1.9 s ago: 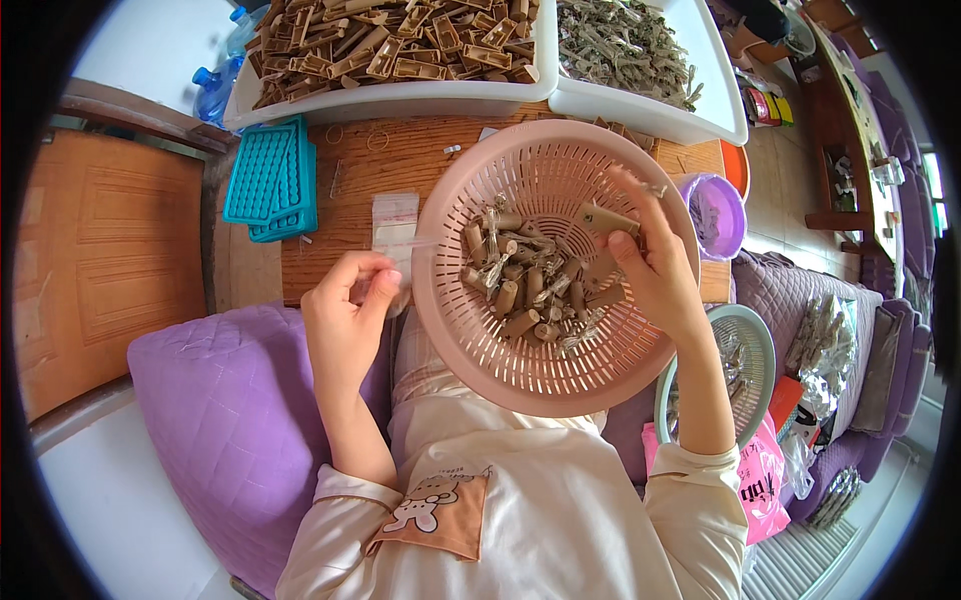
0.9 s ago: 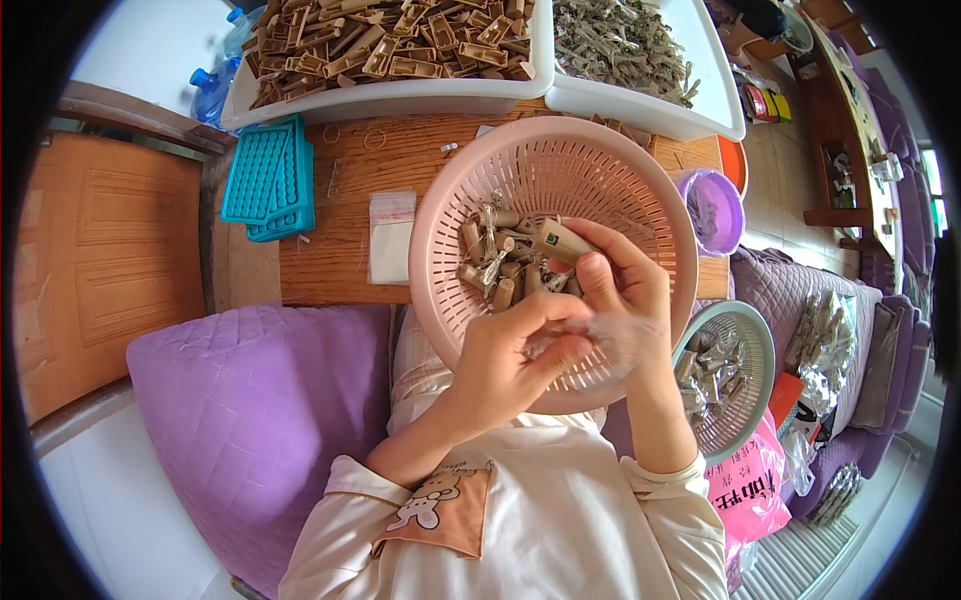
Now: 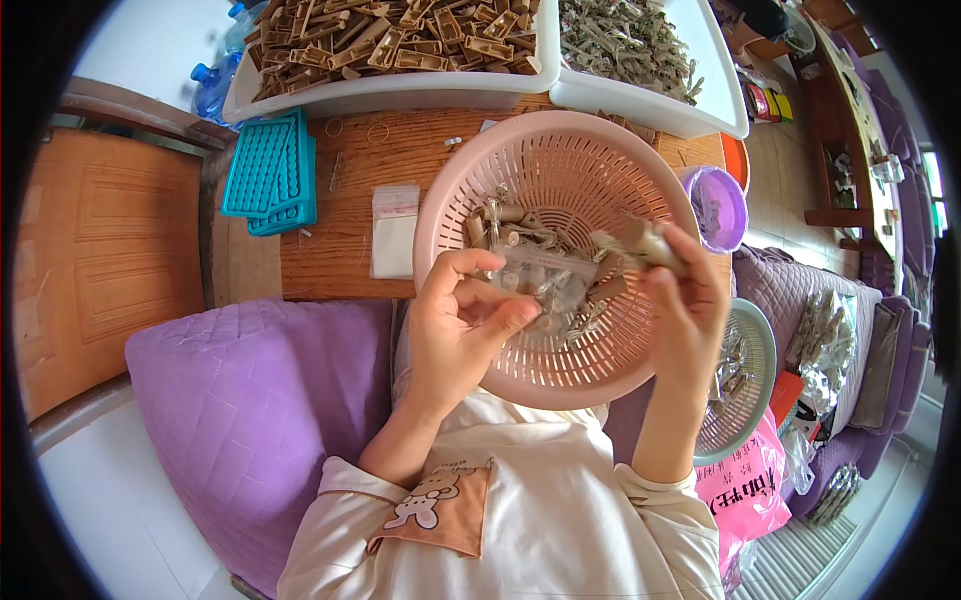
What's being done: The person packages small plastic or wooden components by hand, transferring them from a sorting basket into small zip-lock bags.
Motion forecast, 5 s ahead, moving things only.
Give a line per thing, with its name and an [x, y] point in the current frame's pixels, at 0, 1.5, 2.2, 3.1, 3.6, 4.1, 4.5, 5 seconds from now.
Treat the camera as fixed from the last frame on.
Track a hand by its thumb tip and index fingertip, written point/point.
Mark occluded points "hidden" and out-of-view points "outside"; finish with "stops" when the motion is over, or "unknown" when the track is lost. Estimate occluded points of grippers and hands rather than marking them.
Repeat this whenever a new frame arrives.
small clear zip-lock bag: [541, 285] [531, 319] [548, 333] [552, 317] [550, 335] [557, 313] [548, 311] [583, 337]
brown plastic component with wrapped part: [649, 249] [580, 313] [551, 344] [556, 332] [558, 328] [560, 324] [544, 320] [581, 344]
left hand: [529, 306]/[499, 270] [554, 344]/[542, 283] [549, 327]/[528, 253] [560, 325]/[524, 251] [549, 306]/[556, 299] [427, 239]/[427, 219] [452, 238]/[458, 227] [549, 294]/[552, 304]
right hand: [641, 272]/[650, 227] [601, 324]/[592, 291] [565, 355]/[545, 301] [565, 297]/[551, 272] [551, 328]/[550, 307] [581, 315]/[574, 292] [583, 315]/[576, 295] [614, 314]/[587, 298]

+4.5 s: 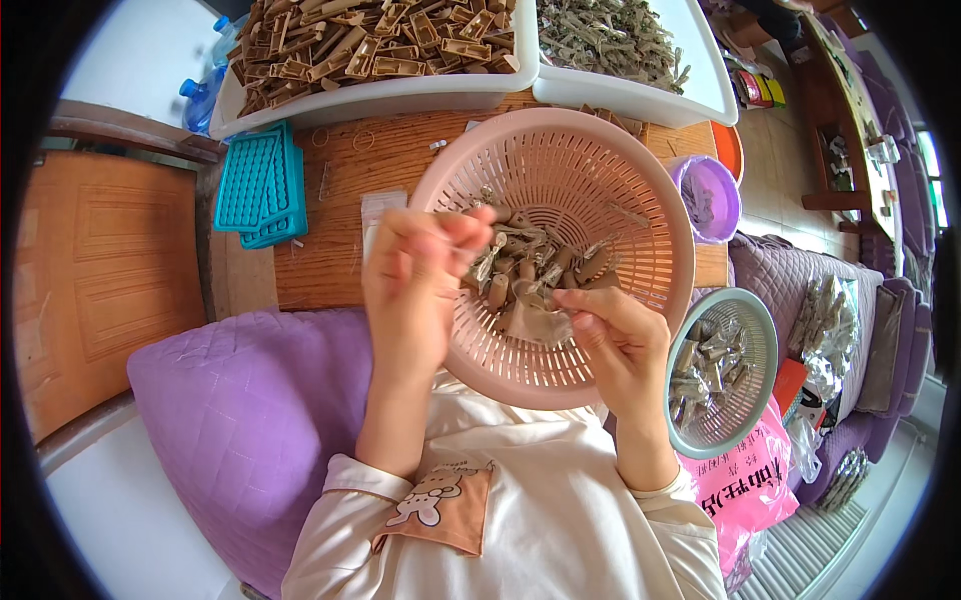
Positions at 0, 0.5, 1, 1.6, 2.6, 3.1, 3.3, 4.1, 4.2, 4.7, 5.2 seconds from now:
small clear zip-lock bag: [536, 312] [571, 337] [611, 365] hidden hidden hidden hidden hidden hidden hidden hidden
brown plastic component with wrapped part: [533, 321] [570, 345] [609, 366] hidden hidden hidden hidden hidden hidden hidden hidden
brown plastic component: hidden hidden hidden hidden [639, 196] [584, 216] [574, 299] [557, 246] [584, 241] [588, 247] [593, 244]
small clear-wrapped part: hidden hidden hidden hidden [533, 317] [558, 337] [490, 263] [541, 276] [563, 271] [572, 274] [576, 272]
small clear zip-lock bag: hidden hidden hidden hidden hidden hidden hidden hidden [384, 233] [384, 233] [379, 265]
left hand: [432, 244]/[439, 233] [536, 295]/[540, 305] [566, 345]/[578, 329] [355, 241]/[363, 270] [533, 327]/[529, 304] [526, 340]/[529, 327] [473, 289]/[470, 279] [419, 260]/[401, 265] [378, 241]/[363, 257] [375, 236]/[359, 245] [376, 256]/[365, 254]
right hand: [572, 314]/[564, 294] [602, 313]/[574, 297] [652, 305]/[637, 339] [680, 317]/[681, 293] [660, 197]/[613, 184] [582, 245]/[557, 208] [553, 319]/[545, 271] [569, 269]/[559, 229] [591, 260]/[581, 228] [599, 261]/[590, 234] [604, 257]/[594, 233]

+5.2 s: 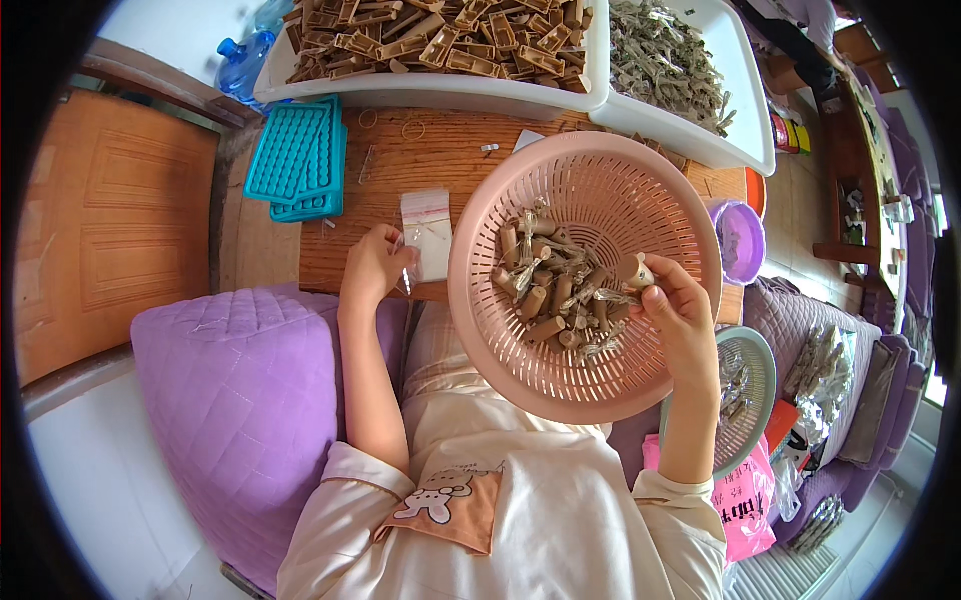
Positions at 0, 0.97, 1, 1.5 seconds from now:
brown plastic component: [634, 271] [633, 264] [633, 263] [579, 253]
small clear-wrapped part: [614, 295] [612, 276] [611, 275] [544, 272]
small clear zip-lock bag: [413, 258] [431, 212] [435, 214] [511, 273]
stack of zip-lock bags: [428, 234] [435, 257] [434, 259] [441, 222]
left hand: [408, 248]/[396, 245] [413, 220]/[411, 212] [421, 226]/[418, 215] [489, 301]/[478, 251]
right hand: [643, 286]/[635, 260] [637, 281]/[634, 251] [636, 282]/[633, 249] [579, 283]/[594, 241]

